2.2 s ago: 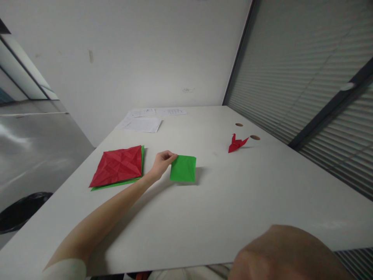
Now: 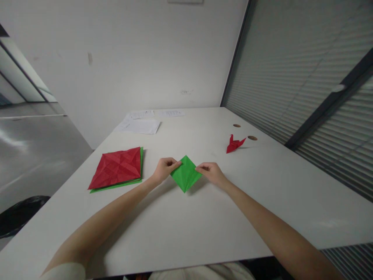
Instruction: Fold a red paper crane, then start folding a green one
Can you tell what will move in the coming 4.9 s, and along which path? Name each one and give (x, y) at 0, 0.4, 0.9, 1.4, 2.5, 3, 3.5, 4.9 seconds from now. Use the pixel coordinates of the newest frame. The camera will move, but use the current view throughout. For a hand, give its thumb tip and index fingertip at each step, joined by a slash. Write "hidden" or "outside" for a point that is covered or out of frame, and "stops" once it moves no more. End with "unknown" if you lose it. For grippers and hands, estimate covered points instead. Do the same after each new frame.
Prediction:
folded green origami paper: (186, 173) (191, 168) (190, 170) (195, 168) (194, 173) (194, 180) (190, 178) (182, 172)
left hand: (183, 162)/(179, 168) (186, 171)/(187, 165) (191, 177)/(189, 172) (192, 176)/(186, 182) (188, 172)/(184, 180) (188, 170)/(187, 162) (188, 172)/(186, 162) (179, 162)/(180, 165)
right hand: (195, 168)/(195, 171) (200, 161)/(200, 164) (197, 164)/(197, 166) unknown

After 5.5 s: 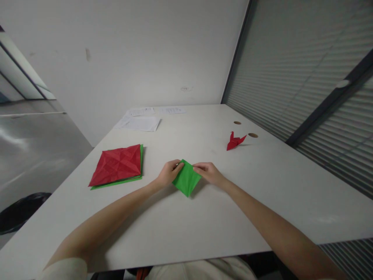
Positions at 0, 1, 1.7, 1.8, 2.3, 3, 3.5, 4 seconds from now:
folded green origami paper: (186, 178) (190, 174) (188, 170) (189, 170) (191, 171) (197, 173) stops
left hand: (186, 165)/(183, 170) (189, 185)/(188, 180) (187, 179)/(186, 178) (187, 181)/(188, 178) (188, 185)/(192, 180) (194, 199)/(198, 187) (190, 197)/(198, 191) (187, 188)/(199, 186)
right hand: (192, 169)/(189, 168) (193, 178)/(189, 175) (196, 181)/(191, 178) (197, 178)/(193, 177) (200, 180)/(197, 178) (199, 166)/(198, 169) (200, 167)/(198, 167) (201, 168)/(197, 166)

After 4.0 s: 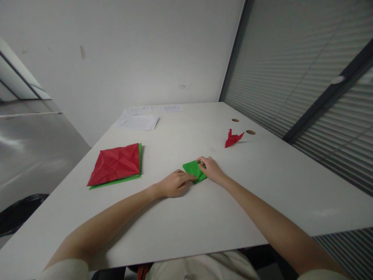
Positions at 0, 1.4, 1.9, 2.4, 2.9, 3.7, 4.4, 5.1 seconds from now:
right hand: (200, 165)/(196, 163) (199, 165)/(196, 164) (198, 166)/(196, 164) (198, 165)/(196, 163) (198, 165)/(195, 163) (199, 165)/(196, 162) (198, 166)/(196, 163) (199, 164)/(203, 169)

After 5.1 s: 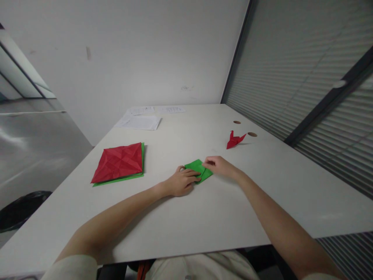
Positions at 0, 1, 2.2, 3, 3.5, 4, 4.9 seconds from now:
left hand: (191, 185)/(201, 182) (192, 185)/(202, 181) (197, 187)/(200, 179) (201, 191)/(195, 181) (199, 187)/(197, 175) stops
right hand: (202, 164)/(206, 168) (201, 167)/(199, 168) (201, 164)/(196, 161) (202, 167)/(203, 164) (200, 168)/(197, 165) (200, 170)/(196, 170) (201, 173)/(193, 174)

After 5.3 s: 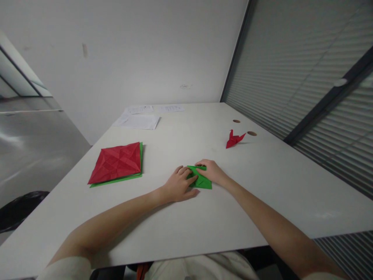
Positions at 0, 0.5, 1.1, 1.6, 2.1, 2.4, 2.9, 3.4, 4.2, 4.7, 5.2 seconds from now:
folded green origami paper: (199, 177) (204, 183) (204, 183) (205, 184) stops
left hand: (198, 193)/(199, 178) (204, 207)/(204, 183) (203, 204)/(205, 184) (206, 212)/(206, 186) stops
right hand: (197, 169)/(194, 167) (198, 171)/(198, 173) (198, 171)/(198, 174) (199, 171)/(199, 173) (198, 171)/(197, 175) (196, 171)/(197, 174) (197, 172)/(196, 172) (198, 171)/(198, 174) (196, 172)/(197, 174) (199, 175)/(199, 178) (200, 177)/(196, 177)

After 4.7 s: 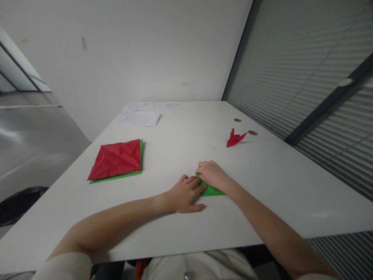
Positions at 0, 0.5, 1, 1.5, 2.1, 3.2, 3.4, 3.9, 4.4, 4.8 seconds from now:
folded green origami paper: (208, 186) (208, 184) (202, 177) stops
left hand: (206, 209)/(208, 187) (206, 208)/(207, 187) (201, 190)/(197, 182) (199, 186)/(198, 181) (199, 186)/(198, 181) (198, 187)/(198, 180) (199, 188)/(198, 180) (198, 188)/(198, 181) (199, 188)/(198, 180) (201, 191)/(204, 181)
right hand: (200, 174)/(200, 177) (201, 175)/(197, 175) (208, 173)/(201, 170) (206, 177)/(199, 176) (207, 179)/(198, 177) (207, 179)/(197, 176) stops

